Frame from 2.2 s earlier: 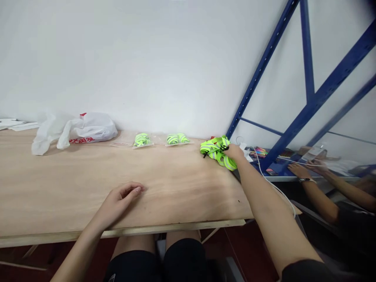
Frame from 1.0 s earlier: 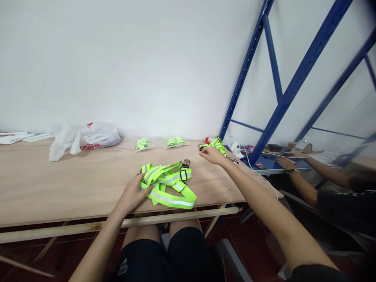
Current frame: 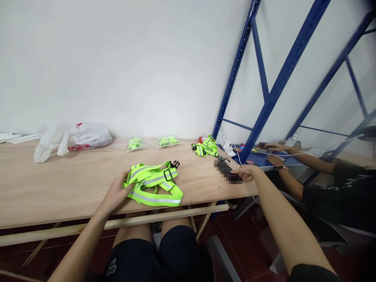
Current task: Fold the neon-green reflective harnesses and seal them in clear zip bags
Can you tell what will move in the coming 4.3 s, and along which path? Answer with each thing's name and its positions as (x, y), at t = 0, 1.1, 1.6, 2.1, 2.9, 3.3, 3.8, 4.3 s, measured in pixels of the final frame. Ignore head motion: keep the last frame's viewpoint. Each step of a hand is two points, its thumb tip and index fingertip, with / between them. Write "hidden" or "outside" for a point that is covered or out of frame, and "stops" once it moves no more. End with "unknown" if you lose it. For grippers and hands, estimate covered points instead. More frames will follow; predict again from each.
neon-green reflective harness: (153, 184) (168, 193) (155, 149) (158, 158) (161, 171) (154, 174) (156, 176) (157, 177)
left hand: (136, 181)/(135, 170) (131, 194)/(141, 175) (109, 148)/(108, 147) (126, 162)/(125, 164) (135, 176)/(136, 171) (104, 178)/(104, 173) (120, 185)/(116, 162) (114, 199)/(113, 171)

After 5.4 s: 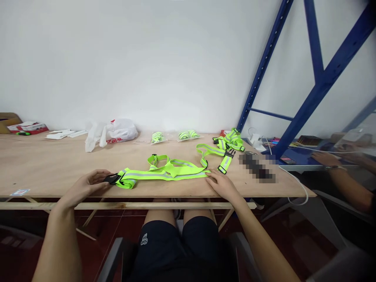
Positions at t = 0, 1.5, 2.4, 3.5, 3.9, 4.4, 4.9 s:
neon-green reflective harness: (175, 170) (175, 169) (178, 163) (178, 152) stops
left hand: (110, 182)/(110, 173) (122, 186)/(123, 181) (164, 159)/(166, 150) (163, 142)/(161, 144) (163, 140)/(160, 140) (162, 146)/(161, 147) (164, 146)/(163, 147)
right hand: (208, 178)/(204, 175) (211, 177)/(209, 173) (202, 168)/(195, 162) (203, 142)/(206, 137) (205, 147)/(203, 145) (211, 144)/(212, 143) (199, 154)/(198, 151)

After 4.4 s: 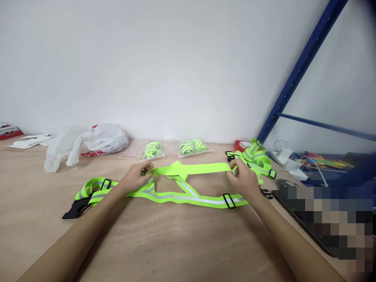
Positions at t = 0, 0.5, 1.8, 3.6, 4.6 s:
neon-green reflective harness: (179, 181) (177, 185) (195, 189) (184, 187) (175, 188)
left hand: (153, 172)/(151, 173) (156, 171)/(156, 172) (172, 187)/(160, 190) (132, 157)/(131, 157) (83, 149)/(89, 155)
right hand: (229, 171)/(230, 168) (212, 194)/(209, 184) (211, 168)/(213, 181) (188, 223)/(195, 233) (196, 201)/(214, 213)

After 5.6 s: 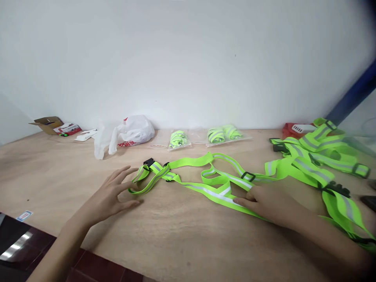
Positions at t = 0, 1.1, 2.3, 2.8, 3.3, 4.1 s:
neon-green reflective harness: (213, 176) (214, 180) (210, 186) (206, 193) (200, 194) (199, 195)
left hand: (137, 198)/(139, 189) (120, 156)/(112, 161) (119, 174)/(117, 167) (108, 216)/(113, 207) (95, 209)/(101, 199) (102, 216)/(110, 198)
right hand: (234, 196)/(258, 213) (236, 195)/(258, 213) (239, 206)/(261, 214) (313, 243)/(305, 217) (359, 265)/(337, 235) (328, 265)/(310, 241)

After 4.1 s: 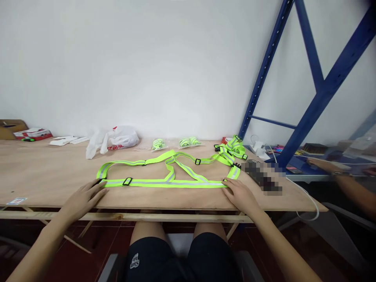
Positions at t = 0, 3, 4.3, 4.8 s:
left hand: (104, 191)/(106, 183) (209, 203)/(222, 182) unknown
right hand: (224, 188)/(221, 183) (160, 205)/(159, 203) (213, 175)/(214, 180) (215, 176)/(213, 179)

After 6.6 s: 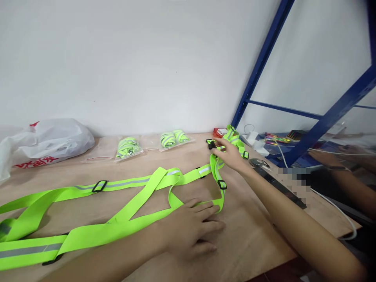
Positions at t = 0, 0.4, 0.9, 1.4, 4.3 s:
neon-green reflective harness: (144, 200) (146, 199) (139, 199) (137, 200) (133, 204)
left hand: (219, 254)/(227, 227) (217, 252)/(228, 227) (202, 244)/(214, 221) (226, 221)/(230, 195) (216, 219)/(221, 220)
right hand: (213, 149)/(212, 140) (231, 160)/(226, 154) (233, 168)/(235, 172) (232, 171)/(230, 169) (264, 180)/(269, 163)

